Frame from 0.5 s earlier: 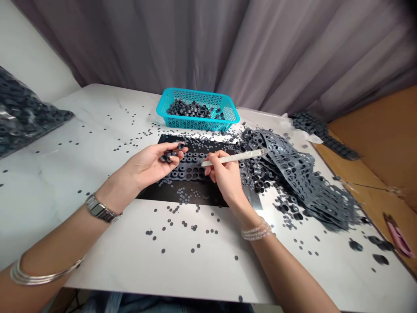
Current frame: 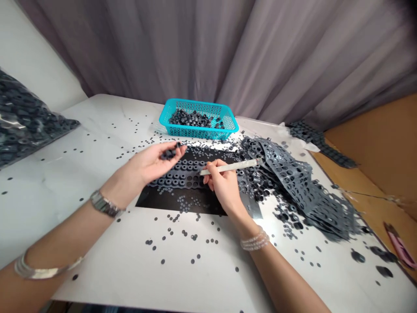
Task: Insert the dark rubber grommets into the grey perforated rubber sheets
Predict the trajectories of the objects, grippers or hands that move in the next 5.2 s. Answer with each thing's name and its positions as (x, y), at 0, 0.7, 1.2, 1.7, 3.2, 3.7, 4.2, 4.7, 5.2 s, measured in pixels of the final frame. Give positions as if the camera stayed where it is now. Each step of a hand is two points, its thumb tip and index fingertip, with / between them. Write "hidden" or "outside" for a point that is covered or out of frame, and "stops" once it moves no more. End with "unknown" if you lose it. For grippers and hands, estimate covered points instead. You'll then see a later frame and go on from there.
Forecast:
long white pen-like tool: (231, 167) (228, 168) (216, 173) (214, 173) (213, 170) (223, 166) (223, 166) (215, 160) (207, 167)
handful of dark rubber grommets: hidden hidden hidden (173, 157) hidden (168, 159) (170, 165) (159, 168) (157, 165)
left hand: (175, 141)/(177, 134) (182, 92)/(181, 96) (182, 185)/(190, 178) (175, 162)/(176, 160) (185, 177)/(188, 179) (170, 156)/(170, 154) (170, 160)/(172, 155) (174, 155)/(173, 161) (177, 178)/(182, 176)
right hand: (207, 160)/(206, 172) (207, 162)/(207, 175) (191, 171)/(195, 185) (192, 172)/(194, 186) (192, 169)/(195, 181) (198, 162)/(198, 175) (199, 161)/(199, 174) (192, 161)/(192, 172) (186, 167)/(188, 178)

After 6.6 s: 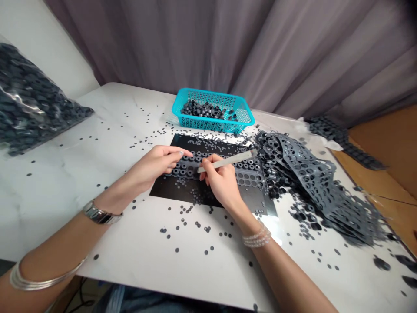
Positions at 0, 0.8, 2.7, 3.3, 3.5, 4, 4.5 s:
long white pen-like tool: (227, 161) (218, 162) (221, 161) (220, 159) (220, 160) (216, 160) (222, 158)
handful of dark rubber grommets: hidden (169, 159) (161, 152) (170, 155) stops
left hand: (186, 158)/(192, 157) (186, 164)/(185, 162) (171, 146)/(171, 139) (173, 143)/(182, 141) (175, 145)/(181, 143) (185, 167)/(189, 167) (178, 146)/(177, 144)
right hand: (203, 159)/(203, 171) (199, 163)/(201, 174) (196, 157)/(196, 170) (197, 154)/(197, 167) (196, 155)/(197, 168) (194, 157)/(195, 170) (198, 152)/(198, 164)

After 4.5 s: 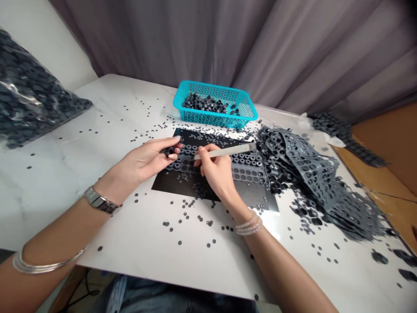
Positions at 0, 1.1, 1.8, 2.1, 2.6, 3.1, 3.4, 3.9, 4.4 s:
long white pen-like tool: (225, 152) (249, 152) (213, 148) (210, 151) (215, 150) (222, 152) (218, 154) (213, 157) (214, 154)
handful of dark rubber grommets: hidden hidden hidden hidden (170, 138) (175, 138) (158, 150) (154, 148) (150, 145)
right hand: (201, 146)/(200, 158) (227, 143)/(223, 158) (190, 148)/(191, 160) (188, 150)/(189, 163) (192, 148)/(191, 158) (197, 145)/(195, 158) (192, 150)/(192, 163) (188, 155)/(190, 169) (190, 153)/(189, 164)

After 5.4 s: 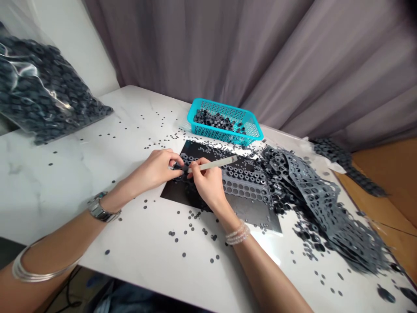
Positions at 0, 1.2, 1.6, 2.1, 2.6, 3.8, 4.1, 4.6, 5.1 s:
long white pen-like tool: (214, 164) (222, 166) (218, 167) (214, 168) (208, 168) (281, 174) (286, 173) (307, 173) (278, 177)
grey perforated rubber sheet: (219, 177) (219, 177) (219, 177) (219, 177) (219, 177) (219, 177) (219, 177) (218, 177) (202, 177)
left hand: (180, 169)/(183, 167) (174, 151)/(175, 144) (171, 144)/(177, 143) (183, 168)/(183, 168) (178, 175)/(181, 178) (210, 93)/(204, 97) (235, 96)/(219, 97) (180, 188)/(195, 175) (223, 181)/(223, 181)
right hand: (193, 162)/(191, 172) (199, 158)/(196, 170) (194, 162)/(192, 174) (192, 166)/(191, 178) (189, 168)/(188, 179) (257, 161)/(250, 170) (265, 161)/(257, 169) (281, 159)/(275, 165) (260, 170)/(255, 179)

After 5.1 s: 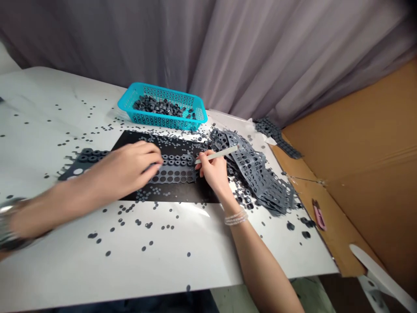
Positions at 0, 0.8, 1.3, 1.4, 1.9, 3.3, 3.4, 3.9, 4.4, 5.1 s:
long white pen-like tool: (217, 155) (216, 156) (225, 154) (228, 154) (221, 154) (222, 153) (218, 155) (214, 161) (228, 152) (217, 155)
grey perforated rubber sheet: (135, 168) (145, 167) stops
handful of dark rubber grommets: hidden hidden (187, 147) (186, 147) (178, 155) (175, 146) (175, 147) (176, 148) (175, 154) (171, 153)
left hand: (159, 167)/(163, 168) (189, 164)/(193, 168) (182, 147)/(184, 144) (181, 147)/(184, 143) (177, 146)/(186, 144) (178, 141)/(181, 134) (176, 141)/(182, 134) (174, 135)/(186, 137) (182, 148)/(191, 141) (190, 164)/(193, 164)
right hand: (201, 152)/(199, 161) (198, 155)/(198, 166) (205, 149)/(203, 158) (210, 146)/(206, 155) (205, 147)/(202, 157) (203, 150)/(201, 160) (199, 155)/(199, 165) (195, 168)/(198, 176) (206, 150)/(206, 160) (199, 156)/(199, 166)

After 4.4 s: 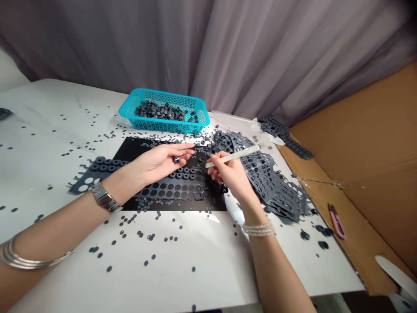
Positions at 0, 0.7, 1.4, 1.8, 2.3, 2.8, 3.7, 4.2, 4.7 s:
long white pen-like tool: (233, 156) (221, 159) (233, 157) (238, 157) (263, 160) (222, 159) (225, 157) (229, 158) (218, 161)
left hand: (184, 154)/(193, 146) (193, 170)/(196, 169) (184, 150)/(180, 148) (190, 150)/(192, 149) (216, 149)/(215, 140) (190, 176)/(195, 170) (180, 151)/(180, 149) (177, 159)/(185, 150) (190, 168)/(193, 166)
right hand: (209, 155)/(209, 165) (202, 160)/(203, 172) (212, 152)/(208, 161) (217, 149)/(212, 159) (237, 143)/(229, 151) (203, 162)/(202, 172) (206, 157)/(204, 167) (206, 155)/(205, 165) (199, 160)/(198, 170)

